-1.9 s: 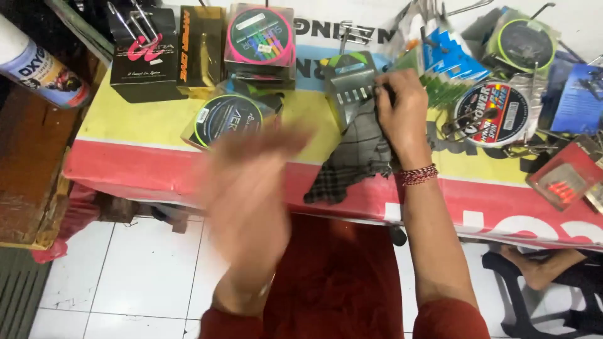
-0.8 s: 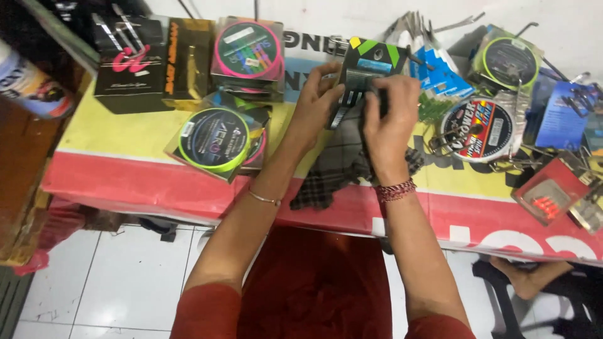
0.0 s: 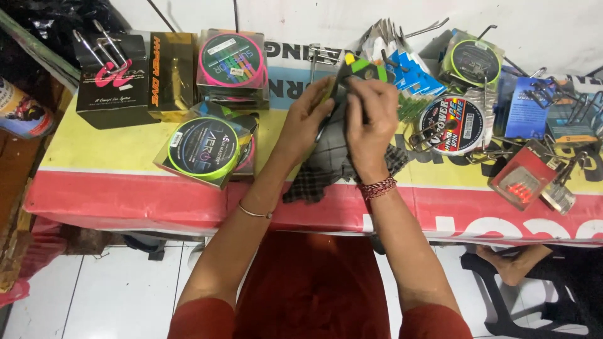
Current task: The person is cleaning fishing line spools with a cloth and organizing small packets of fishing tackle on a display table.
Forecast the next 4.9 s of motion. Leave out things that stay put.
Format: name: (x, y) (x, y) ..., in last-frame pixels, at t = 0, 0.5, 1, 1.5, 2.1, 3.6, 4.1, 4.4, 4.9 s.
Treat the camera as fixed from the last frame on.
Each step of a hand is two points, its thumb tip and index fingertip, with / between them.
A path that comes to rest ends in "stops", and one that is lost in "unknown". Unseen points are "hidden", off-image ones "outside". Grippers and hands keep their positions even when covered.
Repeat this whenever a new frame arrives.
gray plaid cloth: (332, 158) (342, 152) (327, 165) (321, 170) (324, 153) (308, 176) (360, 179) (329, 176) (368, 211)
boxed green fishing line spool: (347, 89) (352, 94) (328, 73) (314, 72) (325, 88) (327, 110) (306, 94) (330, 106) (320, 131)
left hand: (337, 98)/(332, 75) (347, 109)/(347, 77) (300, 81)/(292, 61) (290, 77)/(281, 58) (323, 80)/(310, 70) (324, 92)/(344, 86) (308, 104)/(279, 61) (304, 86)/(331, 81) (295, 99)/(314, 102)
right hand: (353, 92)/(353, 79) (381, 83)/(384, 65) (321, 111)/(314, 99) (322, 111)/(316, 102) (350, 96)/(349, 83) (335, 115)/(331, 99) (316, 127)/(306, 113) (369, 94)/(364, 89) (383, 182)/(388, 168)

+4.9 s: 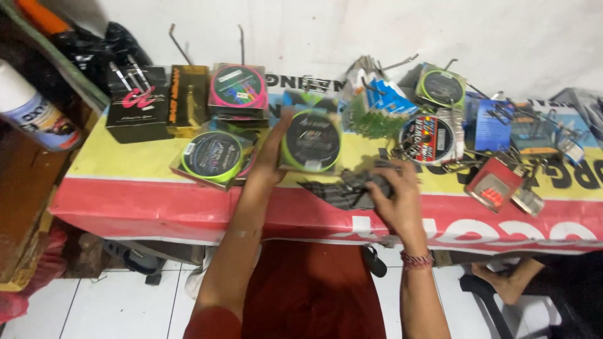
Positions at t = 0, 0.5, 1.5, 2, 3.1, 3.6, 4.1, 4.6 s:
gray plaid cloth: (349, 189) (394, 184) (368, 186) stops
boxed green fishing line spool: (311, 139) (304, 197) (308, 204) (306, 210) (296, 260) (341, 255) (370, 252) (364, 245)
boxed green fishing line spool: (213, 155) (213, 155) (213, 155) (213, 155) (213, 155) (213, 155) (216, 154) (274, 221)
metal display hook: (281, 72) (281, 72) (312, 82) (373, 169) (359, 223) (316, 257) (350, 237) (346, 220)
left hand: (289, 110)/(306, 116) (288, 179)/(287, 170) (294, 189)/(279, 157) (290, 190)/(291, 168) (297, 219)/(319, 208) (309, 242)/(309, 213) (242, 176)/(194, 128) (240, 236)/(258, 233)
right hand: (368, 183)/(371, 170) (365, 183)/(363, 163) (318, 103)/(309, 98) (404, 172)/(412, 169) (406, 226)/(409, 207) (369, 243)/(365, 235) (395, 241)/(395, 237) (393, 224)/(388, 216)

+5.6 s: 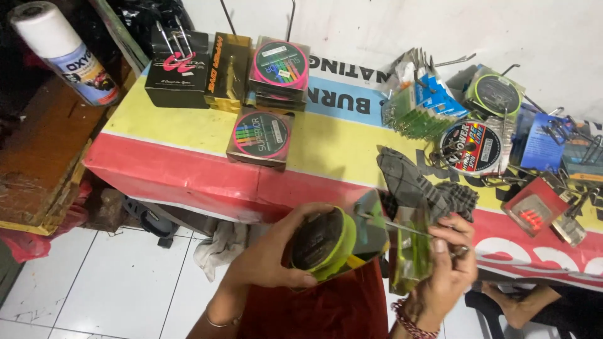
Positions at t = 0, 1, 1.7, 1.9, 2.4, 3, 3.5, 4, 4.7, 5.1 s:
boxed green fishing line spool: (411, 249) (427, 243) (424, 229) (428, 230) (420, 241) (393, 192) (365, 184) (365, 152) (383, 110) (374, 93)
boxed green fishing line spool: (332, 241) (394, 245) (397, 230) (394, 231) (398, 238) (376, 193) (348, 186) (351, 154) (370, 114) (362, 99)
boxed pink fishing line spool: (261, 135) (275, 143) (315, 229) (323, 236) (362, 247) (346, 200) (327, 191) (331, 157) (353, 128) (344, 101)
metal display hook: (400, 227) (414, 238) (398, 214) (402, 218) (382, 228) (368, 175) (343, 161) (334, 112) (338, 79) (334, 41)
left hand: (317, 281)/(332, 209) (291, 165)/(253, 122) (283, 248)/(296, 196) (282, 261)/(296, 198) (328, 291)/(334, 222) (353, 235)/(350, 155) (326, 166)/(343, 138) (330, 115)/(350, 103) (351, 74)/(361, 65) (351, 42)/(350, 43)
right hand: (438, 239)/(433, 233) (448, 243)/(445, 238) (445, 227)/(441, 226) (451, 228)/(447, 224) (442, 240)/(436, 231) (413, 187)/(413, 178) (385, 157)/(386, 150) (392, 127)/(378, 107) (374, 125)/(392, 116) (381, 81)/(380, 75)

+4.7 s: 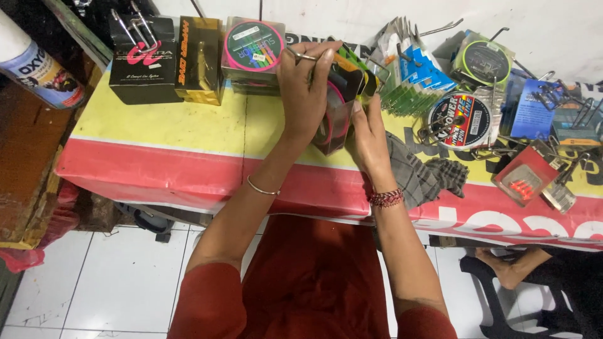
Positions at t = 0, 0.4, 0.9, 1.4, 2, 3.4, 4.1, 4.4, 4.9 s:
boxed green fishing line spool: (366, 89) (355, 71) (350, 75) hidden hidden hidden hidden hidden hidden
boxed green fishing line spool: (352, 94) (344, 78) (341, 81) hidden hidden hidden hidden hidden hidden
boxed pink fishing line spool: (334, 113) (324, 84) (323, 68) (331, 68) (333, 55) (329, 58) stops
metal display hook: (316, 58) (308, 16) hidden hidden (341, 11) stops
bunch of blue-green tackle packets: (416, 83) (416, 83) (416, 83) (416, 83) (416, 83) (410, 81) (394, 110) (359, 141) (326, 149)
metal display hook: (407, 57) (407, 57) (407, 57) (407, 57) (407, 57) hidden (390, 109) (365, 130) (320, 144)
left hand: (328, 54)/(338, 42) (327, 16)/(326, 17) (333, 22)/(317, 29) (347, 19)/(326, 6) (354, 93)/(348, 48) (389, 95)/(381, 73) (354, 106)/(365, 106) (319, 123)/(331, 123) (354, 182)/(274, 130)
right hand: (357, 105)/(377, 94) (362, 57)/(362, 49) (352, 77)/(355, 84) (359, 82)/(359, 68) (338, 91)/(362, 54) (392, 95)/(399, 70) (436, 117)/(472, 73) (392, 125)/(410, 97) (382, 109)/(378, 121)

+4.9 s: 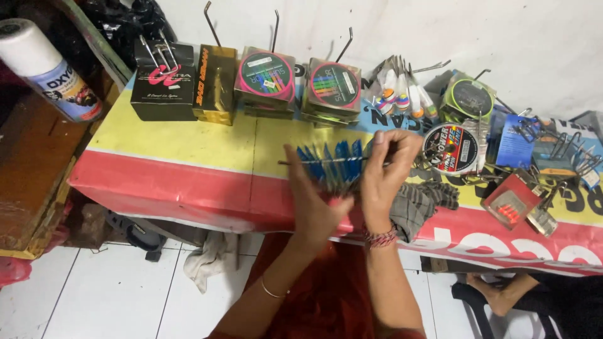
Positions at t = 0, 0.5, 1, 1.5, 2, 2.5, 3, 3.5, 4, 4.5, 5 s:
gray plaid cloth: (416, 205) (416, 205) (416, 205) (416, 205) (416, 205) (416, 205) (421, 186) (429, 196) (434, 207) (434, 188) (437, 181)
bunch of blue-green tackle packets: (332, 167) (330, 169) (309, 157) (290, 135) (325, 171) (325, 169) (324, 155) (324, 153) (299, 151) stops
metal display hook: (328, 161) (319, 161) (331, 166) (391, 157) (385, 142) (386, 149) stops
single blue-green tackle packet: hidden hidden hidden hidden hidden hidden (357, 174) (357, 174) (357, 196) (360, 214) (366, 197)
left hand: (356, 199)/(286, 147) (336, 177)/(295, 142) (314, 162)/(282, 129) (278, 139)/(286, 119) (353, 178)/(362, 171) (368, 187)/(367, 157) (325, 154)/(312, 124) (317, 158)/(312, 111) (360, 205)/(355, 176) (364, 211)/(367, 185) (366, 198)/(367, 169)
right hand: (385, 132)/(381, 142) (354, 156)/(354, 156) (376, 163)/(369, 162) (445, 151)/(432, 153) (388, 153)/(403, 142) (400, 159)/(399, 153) (392, 182)/(393, 174) (459, 197)/(452, 193) (453, 223)/(447, 218) (379, 192)/(386, 189) (416, 195)/(424, 195)

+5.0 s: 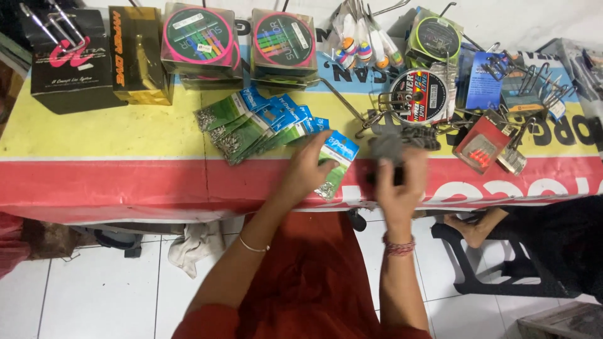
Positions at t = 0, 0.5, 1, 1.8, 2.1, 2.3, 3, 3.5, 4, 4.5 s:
gray plaid cloth: (394, 151) (392, 155) (394, 149) (396, 148) (401, 152) (395, 158) (399, 153) (394, 156) (382, 155) (392, 148)
left hand: (335, 165)/(332, 134) (325, 172)/(321, 153) (325, 171)/(321, 153) (326, 170)/(322, 153) (326, 169)/(322, 152) (326, 169)/(322, 152) (329, 194)/(330, 182) (320, 187)/(326, 185) stops
right hand: (384, 157)/(392, 155) (342, 156)/(344, 149) (344, 143)/(341, 140) (345, 149)/(345, 150) (360, 149)/(357, 153) (351, 168)/(350, 169) (353, 158)/(350, 159) (342, 162)/(338, 166) (334, 167)/(330, 170) (345, 147)/(344, 151)

